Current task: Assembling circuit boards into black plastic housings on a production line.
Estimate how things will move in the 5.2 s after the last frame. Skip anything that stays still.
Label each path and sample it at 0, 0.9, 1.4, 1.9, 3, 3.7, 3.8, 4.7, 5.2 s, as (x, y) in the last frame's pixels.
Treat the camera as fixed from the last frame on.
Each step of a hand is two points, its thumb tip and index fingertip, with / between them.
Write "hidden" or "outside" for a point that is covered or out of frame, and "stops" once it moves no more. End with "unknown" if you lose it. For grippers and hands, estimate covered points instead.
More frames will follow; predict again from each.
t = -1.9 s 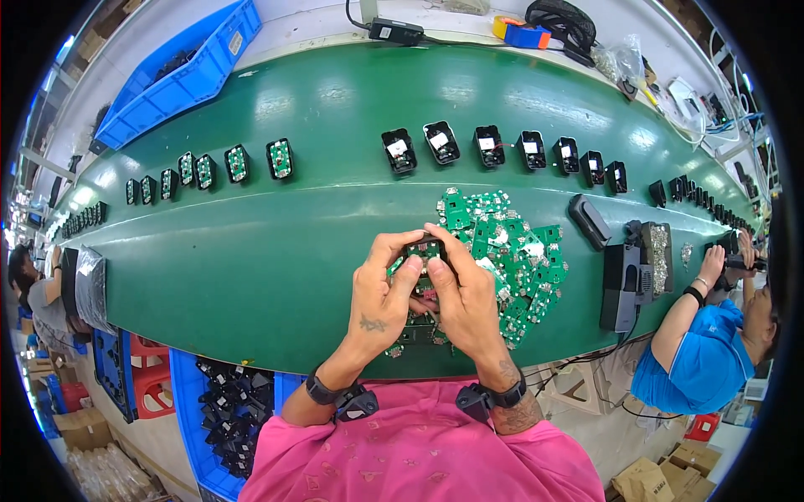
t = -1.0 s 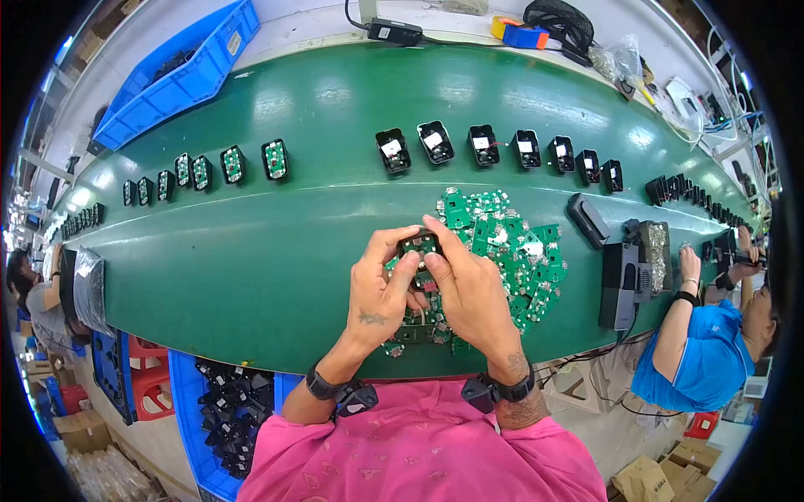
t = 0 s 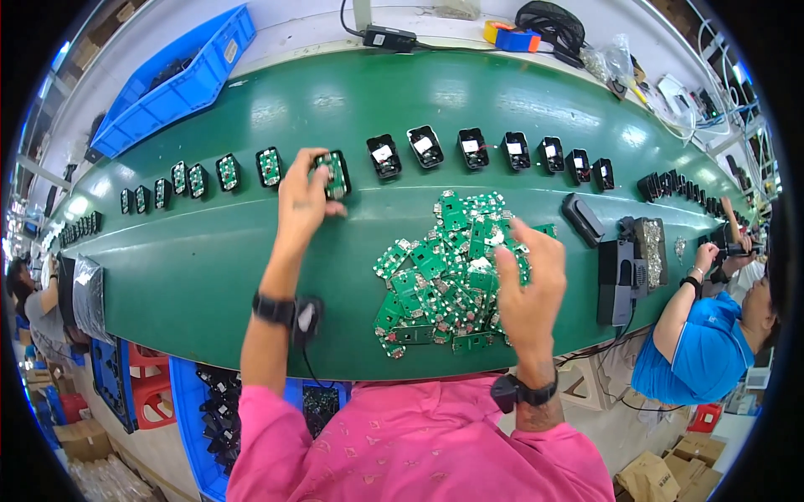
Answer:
black plastic housing with circuit board: (332, 174) (323, 153) stops
black plastic housing: (383, 157) (397, 189) (420, 289) (430, 294) (465, 271) (464, 267) (468, 264) (465, 255) (471, 255)
green circuit board: hidden hidden (460, 200) (447, 252) (468, 284) (472, 284) (473, 284) (466, 272) (476, 273)
left hand: (323, 171)/(327, 157) (386, 195)/(391, 174) (423, 257)/(431, 276) (431, 270)/(438, 278) (455, 293)/(453, 245) (446, 295)/(449, 239) (446, 299)/(456, 240) (447, 284)/(460, 237) (454, 290)/(460, 243)
right hand: (491, 258)/(508, 217) (453, 222)/(466, 196) (464, 207)/(468, 193) (453, 262)/(454, 251) (457, 287)/(455, 274) (468, 296)/(472, 293) (470, 299)/(473, 296) (469, 282)/(472, 281) (453, 295)/(464, 282)

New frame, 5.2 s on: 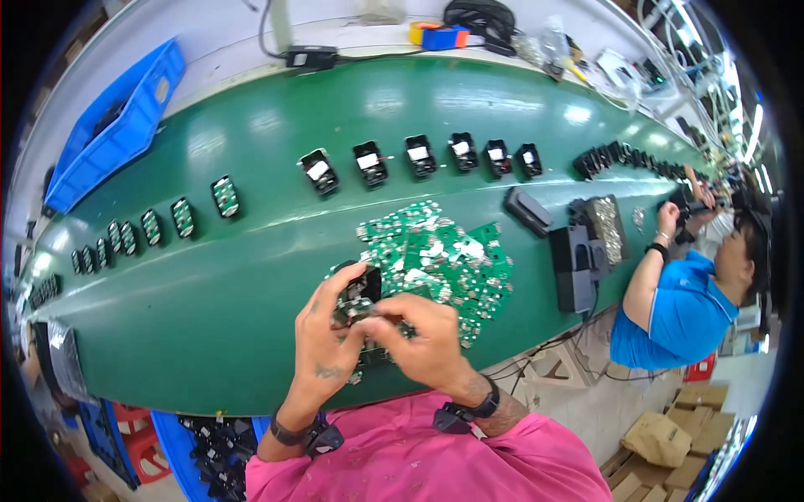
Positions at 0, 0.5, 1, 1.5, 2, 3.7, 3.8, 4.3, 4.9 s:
black plastic housing: (359, 287) (373, 288) (373, 291) (375, 286) (306, 246) (282, 184) stops
black plastic housing: (319, 172) (319, 172) (319, 172) (319, 172) (319, 172) (394, 278) (395, 276) (404, 274) (414, 276)
green circuit board: (359, 310) (382, 316) (383, 305) (376, 291) (308, 245) (282, 183) stops
green circuit board: hidden hidden hidden hidden hidden (413, 288) (454, 259) (413, 301) (410, 291)
left hand: (369, 319)/(364, 270) (367, 314)/(379, 267) (368, 310)/(376, 265) (372, 288)/(374, 262) (296, 238)/(301, 221) (403, 314)/(409, 295) (402, 302)/(408, 303) (412, 317)/(416, 278) (412, 304)/(398, 254)
right hand: (365, 325)/(374, 310) (389, 304)/(401, 319) (391, 300)/(405, 313) (383, 287)/(381, 249) (381, 275)/(384, 249) (433, 286)/(414, 296) (459, 270)/(442, 265) (432, 295)/(423, 280) (420, 298)/(414, 279)

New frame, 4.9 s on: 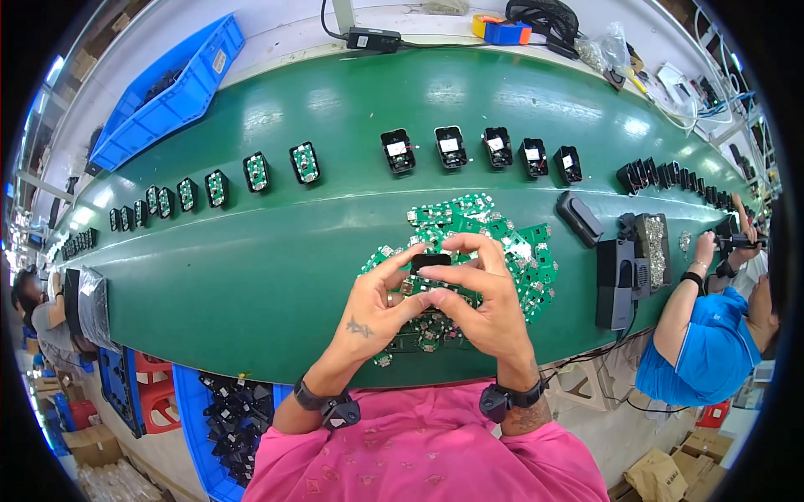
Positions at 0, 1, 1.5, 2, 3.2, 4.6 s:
black plastic housing: (430, 271) (416, 262) (422, 264) (407, 257) (422, 257) (434, 256)
green circuit board: (427, 286) (418, 283) (422, 288) (411, 272) (422, 264) (433, 260)
left hand: (428, 300)/(422, 246) (413, 289)/(397, 243) (414, 294)/(412, 251) (414, 291)/(396, 236) (414, 264)/(413, 232) (424, 262)/(424, 229)
right hand: (435, 295)/(431, 274) (431, 296)/(434, 290) (435, 294)/(437, 293) (431, 285)/(438, 278) (435, 265)/(447, 264) (445, 256)/(460, 271)

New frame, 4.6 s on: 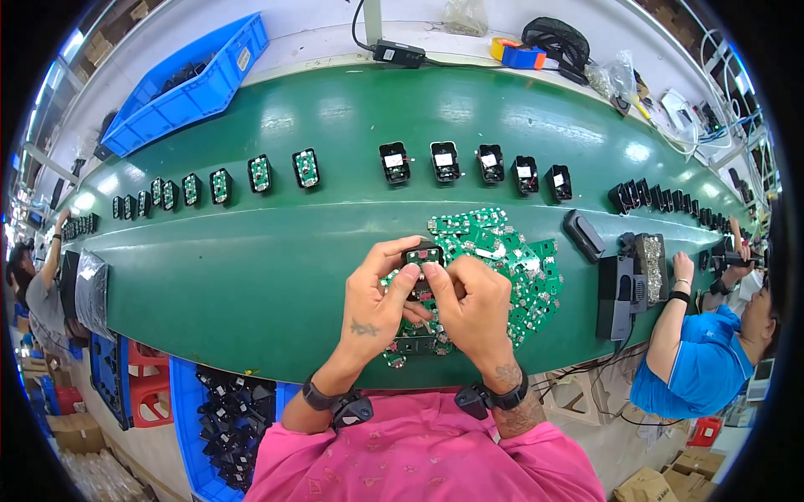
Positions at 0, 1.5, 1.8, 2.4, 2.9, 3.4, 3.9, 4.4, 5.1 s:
black plastic housing: (422, 267) (390, 235) (431, 248) (350, 172) (353, 161) stops
black plastic housing: (394, 163) (394, 163) (394, 163) (394, 163) (405, 160) (438, 256) (464, 279) (482, 279) (471, 276)
green circuit board: (422, 271) (384, 236) (427, 247) (349, 171) (352, 160) stops
green circuit board: hidden hidden hidden hidden (460, 223) (457, 271) (465, 288) (477, 287) (471, 295)
left hand: (415, 272)/(417, 240) (377, 239)/(375, 219) (406, 237)/(412, 228) (343, 169)/(340, 155) (411, 184)/(405, 141) (444, 276)/(456, 263) (473, 305)/(460, 244) (474, 294)/(464, 255) (461, 304)/(440, 250)
right hand: (434, 267)/(449, 282) (463, 288)/(468, 256) (438, 285)/(449, 237) (460, 255)/(463, 231) (473, 233)/(475, 215) (470, 277)/(465, 253) (476, 289)/(475, 255) (483, 287)/(480, 272) (481, 309)/(486, 307)

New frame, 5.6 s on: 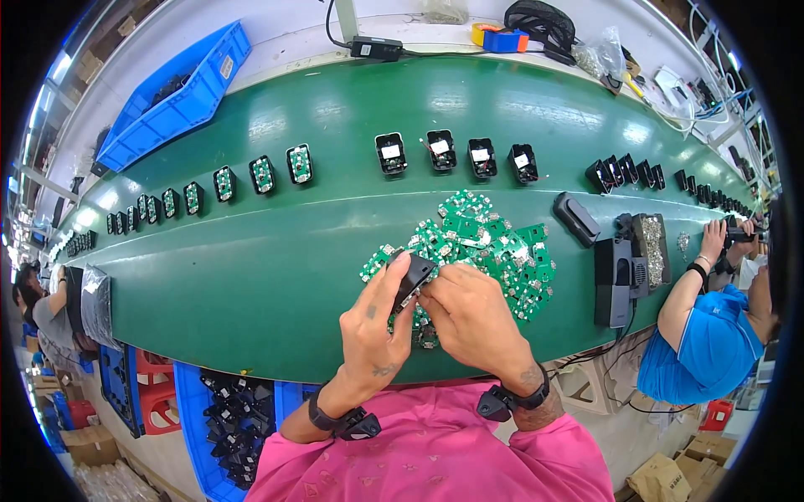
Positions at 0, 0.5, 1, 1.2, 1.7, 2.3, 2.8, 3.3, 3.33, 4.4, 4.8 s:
black plastic housing: (411, 275) (423, 267) (437, 270) (439, 270) (433, 275) (436, 272) (345, 165) (340, 160) stops
black plastic housing: (391, 153) (391, 153) (391, 153) (391, 153) (391, 153) (391, 153) (391, 153) (399, 155) (402, 156) (465, 245) (468, 247)
green circuit board: (416, 292) (427, 286) (440, 309) (438, 309) (433, 284) (436, 277) (344, 164) (339, 159) stops
green circuit board: hidden hidden hidden hidden hidden hidden hidden (485, 214) (486, 214) (490, 251) (472, 260)
left hand: (406, 298)/(401, 253) (424, 305)/(415, 247) (428, 300)/(432, 259) (419, 293)/(433, 253) (423, 289)/(422, 254) (423, 276)/(419, 259) (335, 157)/(334, 146) (406, 181)/(399, 134) (409, 180)/(403, 136) (456, 267)/(462, 258) (451, 274)/(464, 261)
right hand: (427, 301)/(429, 297) (441, 283)/(443, 281) (445, 294)/(452, 315) (440, 300)/(447, 314) (442, 288)/(453, 300) (437, 275)/(432, 246) (492, 241)/(498, 217) (496, 229)/(497, 215) (498, 229)/(497, 212) (492, 260)/(480, 228) (485, 263)/(480, 248)

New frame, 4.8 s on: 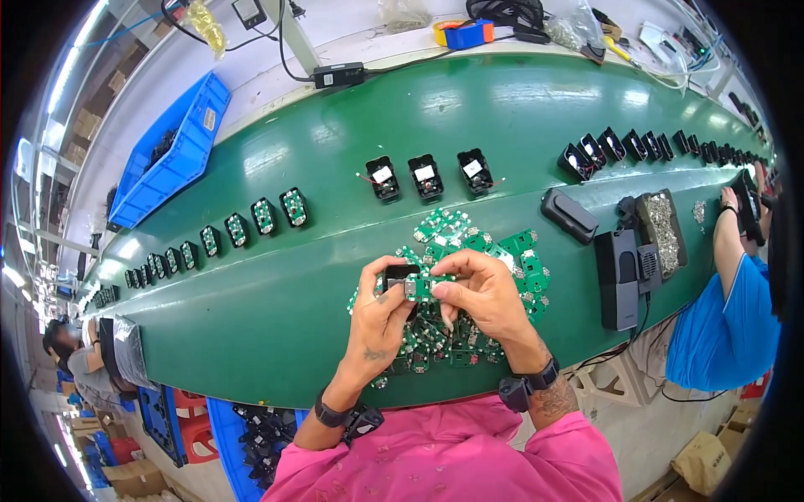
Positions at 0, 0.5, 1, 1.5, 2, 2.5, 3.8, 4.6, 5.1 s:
black plastic housing: (401, 280) (425, 278) (431, 283) (406, 283) (361, 294) (340, 263) (353, 256) (328, 224) (362, 230)
green circuit board: (425, 287) (430, 289) (428, 293) (415, 297) (400, 306) (385, 271) (394, 265) (388, 250) (385, 241)
left hand: (409, 302)/(418, 288) (425, 307)/(418, 258) (428, 306)/(419, 266) (404, 308)/(381, 268) (391, 321)/(380, 281) (380, 288)/(355, 250) (381, 262)/(381, 246) (362, 251)/(348, 235) (372, 236)/(379, 229)
right hand: (434, 290)/(431, 274) (435, 295)/(435, 277) (437, 297)/(434, 288) (433, 307)/(438, 303) (417, 316)/(421, 312) (403, 264)/(409, 266) (396, 261)/(402, 236) (376, 250)/(362, 216) (407, 248)/(397, 211)

